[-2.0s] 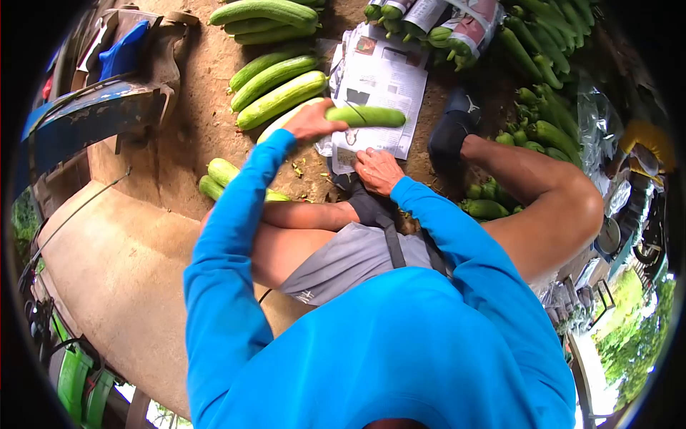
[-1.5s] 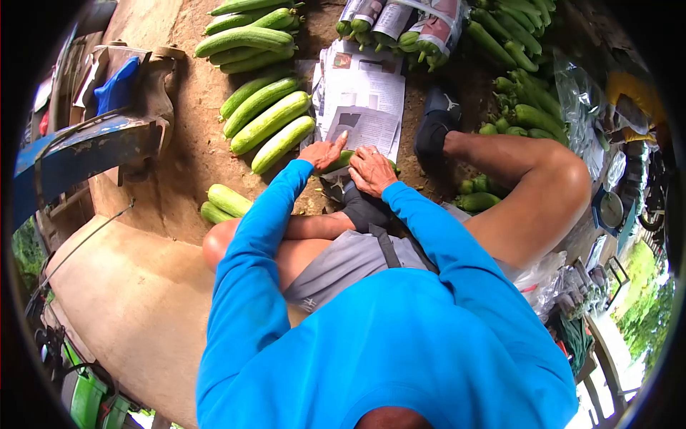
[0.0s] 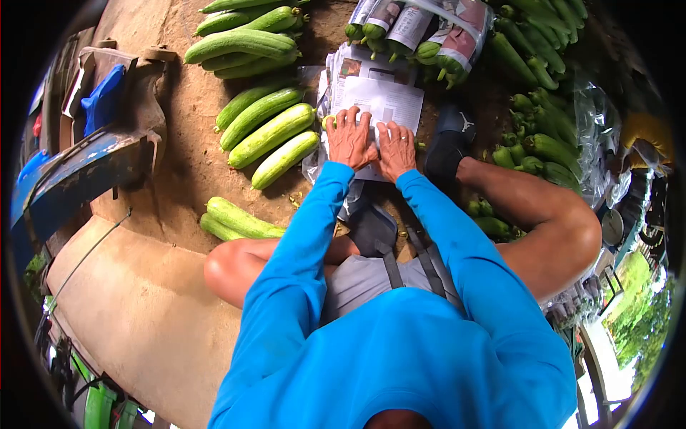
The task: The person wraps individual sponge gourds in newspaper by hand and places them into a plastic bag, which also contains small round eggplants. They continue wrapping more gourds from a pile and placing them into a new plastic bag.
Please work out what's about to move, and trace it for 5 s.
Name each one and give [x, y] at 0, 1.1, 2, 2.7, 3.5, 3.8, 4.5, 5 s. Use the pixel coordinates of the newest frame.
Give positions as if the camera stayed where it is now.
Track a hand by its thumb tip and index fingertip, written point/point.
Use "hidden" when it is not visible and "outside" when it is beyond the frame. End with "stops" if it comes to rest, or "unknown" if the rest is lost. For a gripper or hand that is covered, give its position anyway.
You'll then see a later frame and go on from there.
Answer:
green sponge gourd: [372, 135] [364, 99] [436, 21] [431, 27] hidden hidden hidden hidden
newspaper sheet: [377, 118] [364, 103] [430, 33] [435, 32] hidden hidden hidden hidden
newspaper sheet: hidden [385, 130] [385, 130] [385, 130] [385, 130] [385, 130] [378, 125] [377, 119]
plastic bag of wrapped gourds: [427, 26] [423, 8] [431, 9] [410, 12] [422, 27] stops
left hand: [372, 139]/[367, 115] [365, 116]/[352, 95] [435, 11]/[436, 15] [417, 17]/[428, 34] [239, 108]/[230, 106] [240, 107]/[227, 94] [243, 108]/[228, 102] [241, 116]/[228, 124]
right hand: [378, 154]/[379, 123] [430, 61]/[429, 45] [450, 9]/[457, 6] [428, 10]/outside [359, 132]/[353, 104] [368, 187]/[365, 149] [375, 177]/[370, 157] [372, 166]/[376, 160]

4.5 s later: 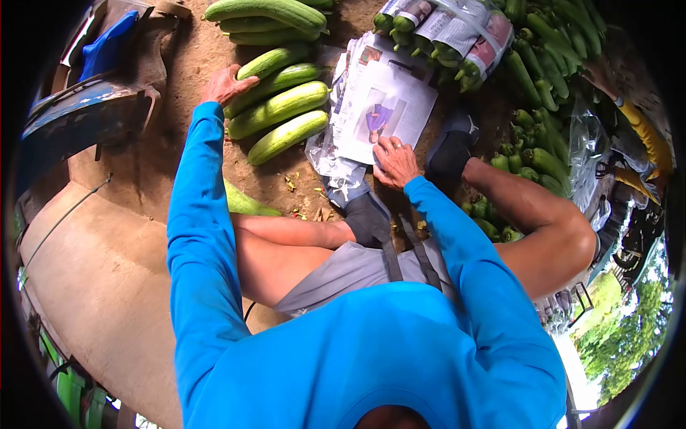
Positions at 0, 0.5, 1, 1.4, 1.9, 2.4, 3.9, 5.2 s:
green sponge gourd: [265, 65] [266, 64] [327, 93] [376, 116] [378, 131] [378, 131] [384, 151] [392, 137]
newspaper sheet: [386, 116] [386, 110] [387, 109] [387, 128] [395, 115] [400, 114] [399, 119] [394, 115]
left hand: [258, 75]/[240, 67] [259, 80]/[239, 88] [319, 111]/[298, 112] [369, 128]/[344, 121] [360, 163]/[369, 151] [362, 157]/[368, 148] [368, 159]/[380, 135] [385, 143]/[388, 118]
right hand: [379, 166]/[378, 146] [378, 155]/[383, 150] [380, 156]/[386, 151] [377, 173]/[380, 163] [386, 171]/[389, 163] [386, 165]/[392, 160] [381, 174]/[385, 165] [395, 149]/[398, 127]

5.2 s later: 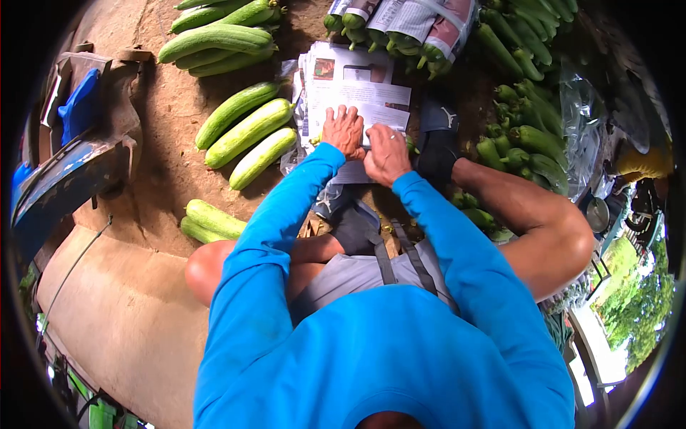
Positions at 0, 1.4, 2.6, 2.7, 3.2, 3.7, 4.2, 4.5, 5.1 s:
green sponge gourd: [364, 140] [339, 95] [384, 19] [387, 16] [383, 4] outside outside hidden hidden
newspaper sheet: [367, 116] [338, 99] [386, 17] [388, 15] [384, 2] outside outside hidden hidden
plastic bag of wrapped gourds: [409, 19] [409, 19] outside outside outside outside outside outside [438, 4]
left hand: [359, 148]/[357, 121] [330, 107]/[335, 110] [373, 11]/[395, 24] [374, 4]/[400, 20] outside/[377, 6] outside [406, 6]/outside outside [364, 8]/[360, 4]
right hand: [369, 153]/[367, 130] [361, 54]/[349, 77] outside outside outside outside [432, 7]/[440, 6] [440, 19]/[445, 14] [459, 29]/[462, 35]

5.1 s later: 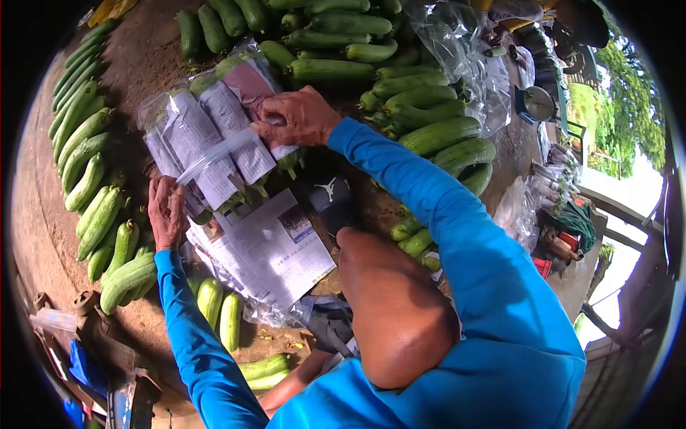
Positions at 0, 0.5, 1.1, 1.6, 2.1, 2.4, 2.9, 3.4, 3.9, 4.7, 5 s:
plastic bag of wrapped gourds: [220, 129] [210, 143] [222, 155] [220, 178] [244, 227] [458, 221] [565, 316] [526, 332] [530, 322] [523, 319] [518, 311]
left hand: [181, 186]/[176, 181] [209, 214]/[195, 210] [161, 210]/[168, 220] [138, 204]/[127, 185] [69, 256]/[89, 246] unknown
right hand: [259, 129]/[272, 120] [278, 105]/[293, 111] [269, 112]/[281, 131] [251, 86]/[289, 94] [329, 109]/[344, 128] [646, 264]/[627, 261] [614, 307]/[604, 317] [550, 294]/[545, 302] [539, 292]/[532, 302] [514, 299]/[509, 309] [512, 295]/[505, 305]

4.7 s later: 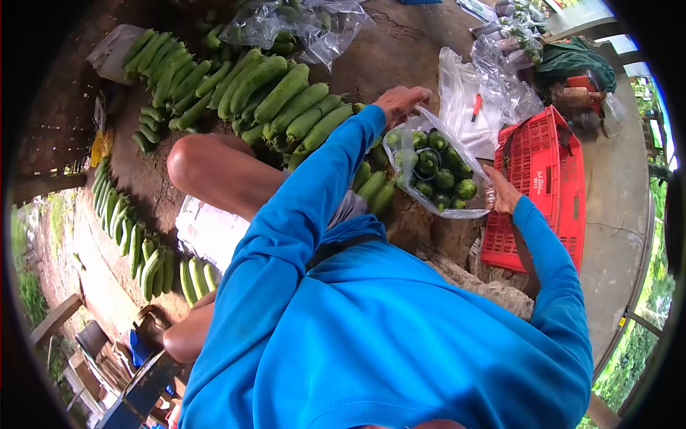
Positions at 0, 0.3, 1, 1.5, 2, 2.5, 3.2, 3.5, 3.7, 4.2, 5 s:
plastic bag of wrapped gourds: [437, 166] [440, 166] [440, 167] [438, 169] [422, 179] [379, 178] stops
empty clear plastic bag: hidden hidden hidden hidden hidden hidden hidden hidden hidden [243, 37] [313, 39]
left hand: [428, 100]/[424, 105] [428, 98]/[428, 105] [191, 84]/[211, 76] [105, 202]/[113, 194] [125, 281]/[130, 274] [143, 350]/[139, 335] [137, 366]/[132, 348] [162, 304]/[165, 308] [160, 302]/[164, 307] [199, 285]/[200, 290] [211, 283]/[213, 289]
right hand: [485, 164]/[484, 181] [487, 163]/[487, 181] [484, 159]/[477, 169] [480, 159]/[473, 168] [454, 188]/[464, 194] [414, 218]/[429, 219] [118, 253]/[121, 245] [223, 286]/[225, 275] [161, 313]/[165, 306] [239, 85]/[252, 94] [311, 62]/[329, 55]

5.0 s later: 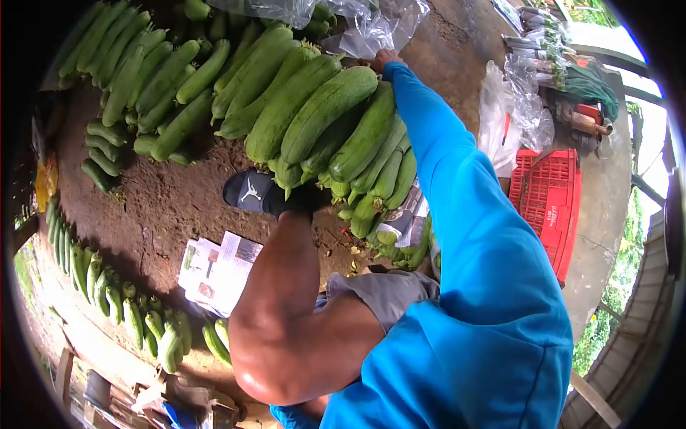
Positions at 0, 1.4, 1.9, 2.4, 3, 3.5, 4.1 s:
empty clear plastic bag: [375, 30] [381, 21] [369, 11] [364, 7] hidden outside outside
left hand: [261, 352]/[262, 354] [275, 348]/[279, 351] [278, 346]/[282, 348] [256, 351]/[259, 349] outside outside outside
right hand: [359, 60]/[378, 51] [351, 50]/[361, 48] [331, 49]/[336, 41] outside unknown

